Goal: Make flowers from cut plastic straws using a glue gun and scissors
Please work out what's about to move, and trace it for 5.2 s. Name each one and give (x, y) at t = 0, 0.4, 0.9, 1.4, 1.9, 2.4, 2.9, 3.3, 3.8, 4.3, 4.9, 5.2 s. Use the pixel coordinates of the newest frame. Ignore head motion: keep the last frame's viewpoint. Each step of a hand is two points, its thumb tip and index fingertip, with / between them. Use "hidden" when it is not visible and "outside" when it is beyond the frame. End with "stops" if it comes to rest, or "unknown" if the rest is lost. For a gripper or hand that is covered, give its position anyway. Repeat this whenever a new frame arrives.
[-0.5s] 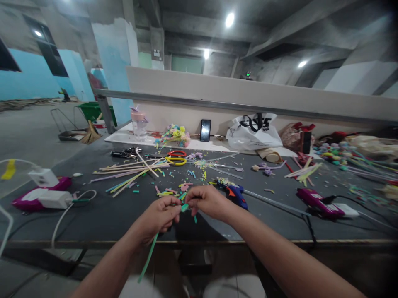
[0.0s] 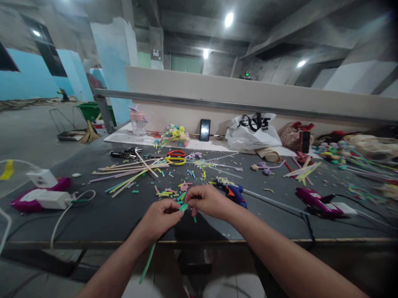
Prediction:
long green straw stem with flower tip: (154, 243) (150, 258) (156, 235) (155, 234) (155, 230) (193, 214) (180, 228) (170, 231) (168, 234) (163, 236) stops
blue hot glue gun: (234, 193) (234, 193) (234, 193) (233, 190) (236, 191) (230, 193) (245, 206) (224, 207) (218, 208) (212, 207) (216, 205) (245, 202)
left hand: (183, 211)/(181, 215) (183, 212)/(183, 221) (181, 200)/(177, 211) (177, 199)/(173, 209) (171, 192)/(173, 197) (206, 181)/(204, 180) (191, 190)/(189, 192) (180, 196)/(178, 199) (178, 197)/(176, 204) stops
right hand: (190, 204)/(187, 207) (191, 205)/(186, 207) (223, 183)/(218, 180) (233, 194)/(239, 198) (236, 189)/(233, 194) (228, 191)/(226, 200) (236, 209)/(230, 203) (219, 220)/(216, 205) (213, 222)/(210, 209) (208, 221)/(206, 206) (211, 215)/(210, 205) (242, 197)/(235, 200)

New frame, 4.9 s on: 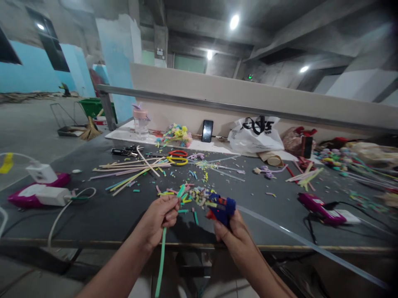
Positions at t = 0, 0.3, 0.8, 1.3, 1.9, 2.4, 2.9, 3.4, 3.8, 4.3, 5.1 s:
long green straw stem with flower tip: (164, 240) (163, 237) (162, 235) (116, 241) (151, 244) (155, 247) (157, 249) (158, 256) (158, 258) stops
blue hot glue gun: (222, 209) (250, 206) (241, 196) stops
short yellow straw piece: hidden hidden hidden hidden hidden (188, 193) (191, 197) (183, 212) stops
left hand: (181, 199)/(179, 205) (180, 199)/(178, 204) (178, 198)/(175, 205) (128, 193)/(129, 193) (165, 206)/(164, 208) (170, 210)/(171, 212) (174, 211)/(174, 214) (179, 216)/(173, 223) (181, 217)/(174, 224) (182, 220)/(176, 227) (181, 222)/(177, 225)
right hand: (215, 219)/(213, 208) (247, 201)/(239, 204) (243, 188)/(237, 191) (239, 191)/(247, 197) (189, 195)/(183, 194) (195, 193)/(190, 194) (198, 196)/(193, 195) (197, 207)/(188, 210) (197, 208)/(187, 210) (196, 208)/(187, 210) (194, 207)/(186, 206)

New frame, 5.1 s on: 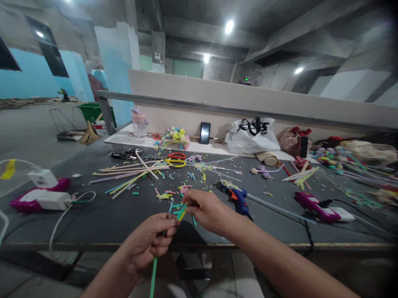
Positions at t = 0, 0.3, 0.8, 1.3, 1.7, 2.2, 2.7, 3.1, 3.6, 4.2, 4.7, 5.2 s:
long green straw stem with flower tip: (155, 259) (155, 258) (181, 214) (183, 215) (182, 215) (161, 260) (169, 267) (175, 254) (175, 251) (154, 236) (153, 238) (155, 241)
blue hot glue gun: (238, 198) (238, 198) (238, 198) (238, 198) (238, 198) (238, 198) (238, 198) (238, 198) (238, 198) (236, 195) (242, 197) (215, 221)
short yellow straw piece: (182, 215) (182, 214) hidden hidden hidden (184, 210) (191, 217) (192, 218) (187, 213) (165, 194) (166, 196) (170, 198)
left hand: (179, 222)/(174, 226) (178, 222)/(173, 227) (175, 221)/(180, 220) (176, 222)/(180, 221) (176, 223)/(179, 224) (182, 220)/(181, 225) (190, 229)/(190, 231) (194, 229)/(189, 228) (189, 222)/(187, 223) (170, 204)/(166, 204) (170, 204)/(168, 206) (171, 209)/(169, 207)
right hand: (191, 208)/(183, 206) (193, 205)/(189, 202) (187, 212)/(190, 225) (188, 214)/(190, 226) (187, 213)/(189, 222) (195, 204)/(191, 199) (194, 208)/(189, 210) (194, 208)/(195, 214) (193, 198)/(193, 212) (240, 195)/(241, 197) (243, 202)/(240, 205) (209, 237)/(206, 216)

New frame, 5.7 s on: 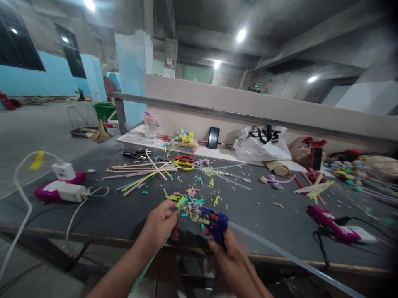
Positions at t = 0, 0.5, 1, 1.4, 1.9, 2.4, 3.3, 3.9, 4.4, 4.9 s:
long green straw stem with flower tip: (157, 252) (161, 245) (165, 238) (165, 238) (164, 240) (164, 241) (156, 251) (159, 250) (161, 247) (165, 243)
blue hot glue gun: (215, 224) (216, 227) (252, 214) (248, 203) (251, 207) stops
short green straw piece: (202, 227) (202, 227) (202, 227) (202, 227) (204, 226) (205, 225) (185, 208) stops
right hand: (212, 240)/(208, 222) (215, 241)/(210, 221) (247, 211)/(241, 213) (249, 199)/(253, 208) (206, 225)/(203, 224) (209, 220)/(203, 218) (192, 204)/(188, 204) stops

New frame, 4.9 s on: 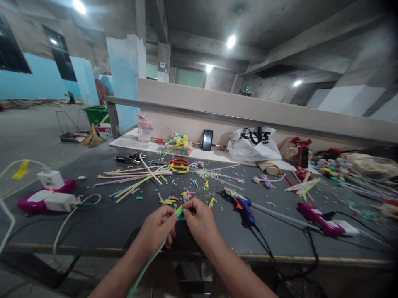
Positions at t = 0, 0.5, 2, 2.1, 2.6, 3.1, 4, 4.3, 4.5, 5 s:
long green straw stem with flower tip: (159, 249) (156, 252) (157, 244) (158, 243) (190, 224) (197, 231) stops
blue hot glue gun: (244, 206) (244, 206) (244, 204) (247, 206) (232, 217) (227, 217) (222, 215) (220, 213) stops
left hand: (179, 213)/(178, 220) (178, 214)/(178, 220) (173, 214)/(174, 218) (175, 214)/(174, 219) (194, 230)/(192, 239) (198, 236)/(198, 237) (194, 228)/(197, 231) (197, 233)/(194, 251) (199, 233)/(194, 254) (201, 231)/(198, 246)
right hand: (187, 210)/(182, 210) (188, 204)/(184, 205) (245, 209)/(248, 212) (249, 208)/(247, 210) (211, 218)/(212, 210) (205, 222)/(207, 218) (203, 222)/(204, 215) stops

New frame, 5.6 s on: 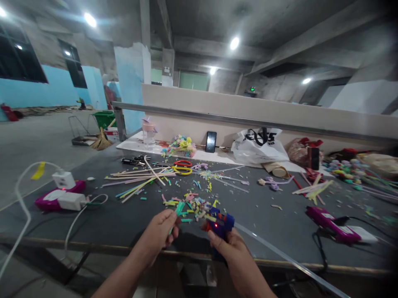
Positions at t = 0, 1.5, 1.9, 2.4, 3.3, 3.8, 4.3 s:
long green straw stem with flower tip: (171, 229) (171, 227) (161, 248) (160, 248) (160, 243) (160, 244) (166, 234)
blue hot glue gun: (220, 226) (215, 229) (248, 219) (247, 206) (243, 207) stops
right hand: (210, 231)/(206, 224) (207, 240)/(203, 225) (245, 211)/(239, 211) (244, 196)/(240, 197) (187, 215)/(180, 213) (193, 212)/(188, 211) (192, 209)/(190, 208)

